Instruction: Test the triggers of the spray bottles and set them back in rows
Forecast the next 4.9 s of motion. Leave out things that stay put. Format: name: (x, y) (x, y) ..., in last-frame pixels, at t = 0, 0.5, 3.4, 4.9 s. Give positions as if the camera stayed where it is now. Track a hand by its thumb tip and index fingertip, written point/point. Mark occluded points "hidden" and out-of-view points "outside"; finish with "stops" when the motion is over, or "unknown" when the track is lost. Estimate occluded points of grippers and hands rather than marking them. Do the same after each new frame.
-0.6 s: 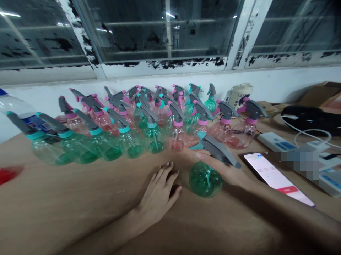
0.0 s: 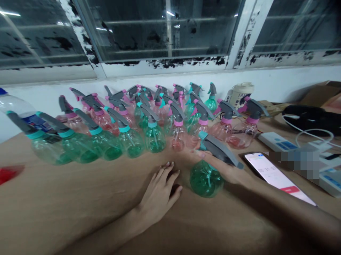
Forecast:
green spray bottle with grey trigger head: (207, 176) (207, 177) (200, 180) (26, 161)
left hand: (178, 187)/(179, 173) (179, 187)/(179, 173) (184, 198)/(180, 170) (22, 156)/(18, 150)
right hand: (197, 154)/(195, 155) (198, 155)/(193, 157) (190, 161)/(186, 151) (151, 204)/(151, 198)

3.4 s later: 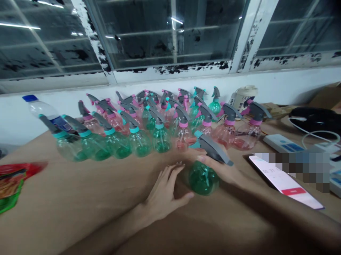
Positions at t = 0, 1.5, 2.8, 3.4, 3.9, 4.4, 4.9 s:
green spray bottle with grey trigger head: (204, 176) (51, 156) (47, 151) stops
green spray bottle with grey trigger head: (69, 146) (69, 146) (56, 194) (200, 193) (204, 186) (199, 176) (198, 177)
left hand: (189, 193)/(185, 167) (47, 152)/(44, 147) (58, 191)/(45, 183) (210, 205)/(185, 178) (189, 196)/(185, 176) (178, 183)/(180, 169) (178, 183)/(180, 171)
right hand: (194, 157)/(191, 150) (158, 198)/(159, 193) (162, 207)/(162, 200) (185, 180)/(189, 156) (200, 169)/(195, 159) (190, 159)/(194, 159) (191, 159)/(193, 160)

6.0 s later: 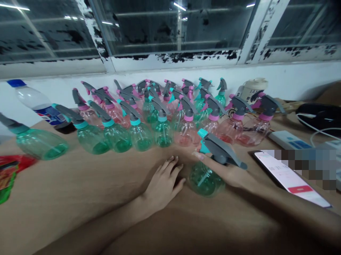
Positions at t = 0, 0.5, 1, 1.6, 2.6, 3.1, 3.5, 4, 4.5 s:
green spray bottle with grey trigger head: (207, 175) (207, 176) (207, 176) (210, 175) (209, 175) (209, 176) (209, 177) (192, 187) (119, 214)
left hand: (183, 179)/(182, 166) (183, 179)/(182, 165) (183, 180)/(183, 165) (183, 178)/(184, 165) (183, 178)/(185, 165) (182, 178)/(183, 165) (184, 178)/(184, 165) (185, 195)/(178, 166) (133, 219)/(123, 194)
right hand: (196, 154)/(196, 155) (197, 157)/(199, 158) (197, 157)/(195, 155) (196, 155)/(197, 157) (199, 155)/(209, 164) (197, 157)/(195, 157) (196, 159)/(202, 156) (175, 167)/(180, 149) (83, 234)/(106, 162)

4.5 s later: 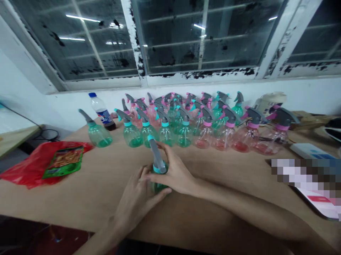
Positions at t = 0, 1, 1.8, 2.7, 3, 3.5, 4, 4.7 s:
green spray bottle with grey trigger head: (160, 178) (114, 140) (114, 134) stops
green spray bottle with grey trigger head: (132, 135) (132, 135) (132, 135) (131, 138) (124, 147) (149, 161) (212, 172) (235, 169)
left hand: (166, 187)/(159, 170) (115, 141)/(107, 133) (117, 147)/(113, 143) (135, 141)/(125, 135) (130, 149)/(117, 144) (152, 168)/(140, 156) (220, 186)/(196, 163) (215, 183)/(211, 165)
right hand: (145, 180)/(154, 143) (170, 198)/(165, 185) (170, 205)/(167, 176) (171, 212)/(167, 177) (184, 223)/(175, 188) (235, 214)/(224, 185) (235, 188)/(233, 148) (226, 155)/(223, 146)

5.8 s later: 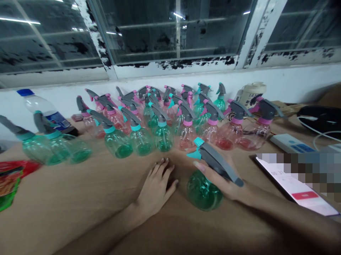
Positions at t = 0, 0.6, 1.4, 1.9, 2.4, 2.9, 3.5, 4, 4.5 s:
right hand: (196, 164)/(207, 169) (198, 165)/(205, 167) (197, 168)/(191, 158) (197, 164)/(195, 161) (195, 164)/(198, 159) (195, 166)/(194, 158) (196, 165)/(196, 166) (196, 169)/(189, 158) (195, 169)/(188, 158)

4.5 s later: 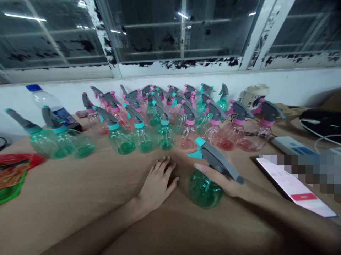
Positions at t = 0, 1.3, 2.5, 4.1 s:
green spray bottle with grey trigger head: (206, 186) (194, 201) (89, 155) (80, 154)
green spray bottle with grey trigger head: (121, 139) (121, 139) (121, 139) (138, 183)
left hand: (176, 178)/(176, 165) (182, 197)/(179, 173) (96, 161)/(85, 151) (134, 192)/(122, 177)
right hand: (197, 166)/(190, 155) (178, 171)/(186, 168) (130, 190)/(129, 175) (191, 224)/(187, 194)

